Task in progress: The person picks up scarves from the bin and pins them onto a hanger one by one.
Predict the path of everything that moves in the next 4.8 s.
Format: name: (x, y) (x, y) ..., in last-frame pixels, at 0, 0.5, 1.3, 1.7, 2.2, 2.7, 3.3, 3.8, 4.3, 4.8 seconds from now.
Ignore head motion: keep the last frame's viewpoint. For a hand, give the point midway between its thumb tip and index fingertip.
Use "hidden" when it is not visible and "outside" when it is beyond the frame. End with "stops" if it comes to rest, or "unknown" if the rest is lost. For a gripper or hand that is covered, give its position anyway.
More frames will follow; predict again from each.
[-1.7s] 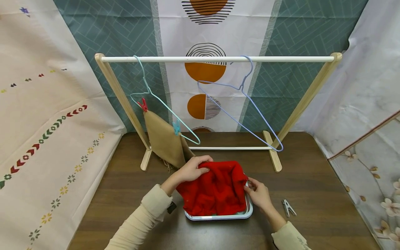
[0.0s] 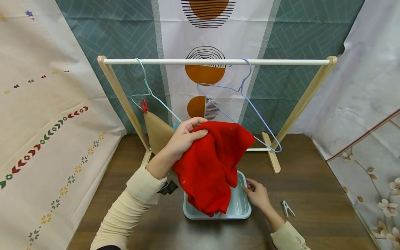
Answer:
red scarf: (211, 162) (210, 162) (208, 165) (206, 166) (205, 167) (205, 169) (206, 169) (206, 169) (206, 166) (206, 164)
lavender-blue wire hanger: (240, 98) (240, 98) (240, 98) (240, 98) (240, 98) (240, 98) (239, 99) (239, 99) (244, 95) (252, 91)
left hand: (207, 128) (207, 129) (206, 134) (203, 135) (203, 136) (203, 138) (203, 139) (203, 139) (201, 134) (201, 129)
right hand: (243, 185) (243, 185) (249, 177) (254, 170) (262, 156) (271, 133) (261, 127) (259, 130) (265, 130) (275, 129)

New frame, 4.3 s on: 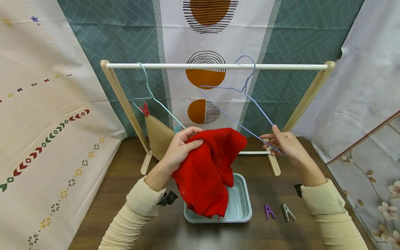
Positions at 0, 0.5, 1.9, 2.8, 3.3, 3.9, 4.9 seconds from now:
red scarf: (208, 169) (207, 166) (219, 153) (223, 155) (220, 170) (230, 159) (229, 157)
lavender-blue wire hanger: (244, 99) (252, 94) (236, 122) (244, 119) (246, 119) (245, 124) (242, 131)
left hand: (202, 137) (202, 131) (208, 129) (213, 137) (216, 141) (217, 123) (220, 115)
right hand: (265, 133) (275, 132) (267, 156) (271, 154) (273, 154) (275, 158) (279, 166)

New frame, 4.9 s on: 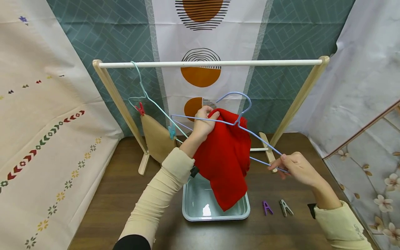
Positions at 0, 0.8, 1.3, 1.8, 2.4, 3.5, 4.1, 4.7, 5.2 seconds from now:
red scarf: (225, 155) (227, 155) (227, 154) (225, 153) (227, 152) (231, 161) (230, 162) (231, 160) (226, 161)
lavender-blue wire hanger: (236, 128) (242, 127) (246, 119) (256, 118) (246, 121) (245, 114) (242, 115) (238, 123) (241, 119)
left hand: (216, 113) (229, 126) (229, 131) (225, 130) (231, 129) (234, 136) (239, 146) (236, 125) (238, 131)
right hand: (274, 163) (283, 164) (283, 160) (290, 160) (283, 162) (287, 162) (281, 163) (280, 168) (283, 165)

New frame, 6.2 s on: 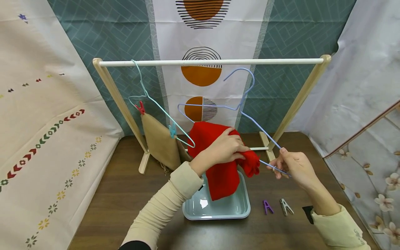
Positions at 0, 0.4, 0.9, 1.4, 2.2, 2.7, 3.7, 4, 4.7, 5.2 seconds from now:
red scarf: (222, 160) (227, 161) (226, 159) (237, 155) (243, 153) (244, 153) (239, 150) (240, 149) (243, 147) (248, 155)
lavender-blue wire hanger: (238, 116) (230, 124) (238, 117) (247, 112) (262, 108) (265, 109) (251, 120) (261, 113) (280, 104) (267, 111)
left hand: (246, 155) (245, 135) (248, 130) (232, 138) (208, 120) (213, 123) (224, 110) (219, 114) (211, 128) (219, 125)
right hand: (280, 161) (274, 165) (279, 163) (291, 158) (309, 155) (312, 155) (293, 161) (302, 158) (324, 155) (313, 158)

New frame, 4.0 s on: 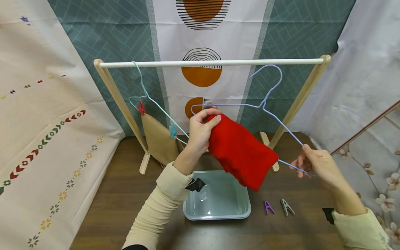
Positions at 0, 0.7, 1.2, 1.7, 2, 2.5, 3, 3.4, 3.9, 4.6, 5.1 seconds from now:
red scarf: (241, 149) (243, 147) (248, 155) (241, 151) (242, 150) (242, 148) (233, 145) (230, 144) (234, 150) (239, 151) (246, 153)
lavender-blue wire hanger: (261, 113) (280, 104) (267, 111) (272, 106) (275, 103) (268, 100) (257, 101) (253, 101) (249, 103) (254, 102) (264, 103)
left hand: (219, 114) (211, 129) (219, 125) (208, 126) (202, 123) (211, 130) (271, 153) (273, 151) (272, 155) (250, 154) (203, 127)
right hand: (302, 158) (324, 155) (313, 158) (319, 155) (323, 154) (320, 150) (308, 149) (304, 149) (298, 150) (302, 149) (313, 150)

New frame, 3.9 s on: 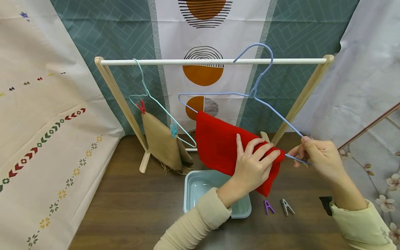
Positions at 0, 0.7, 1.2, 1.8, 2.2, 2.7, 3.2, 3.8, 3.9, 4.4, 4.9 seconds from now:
red scarf: (236, 149) (240, 151) (248, 153) (248, 154) (252, 158) (252, 167) (250, 169) (249, 154) (248, 154) (247, 157) (245, 152)
lavender-blue wire hanger: (251, 102) (257, 102) (267, 103) (268, 104) (270, 108) (265, 117) (262, 117) (256, 99) (255, 99) (254, 99) (252, 95)
left hand: (274, 155) (252, 154) (205, 126) (203, 122) (196, 107) (209, 120) (207, 121) (199, 113) (199, 113) (197, 113) (195, 110)
right hand: (301, 150) (305, 150) (316, 150) (318, 150) (323, 151) (322, 154) (312, 146) (304, 162) (301, 166) (292, 179) (286, 197)

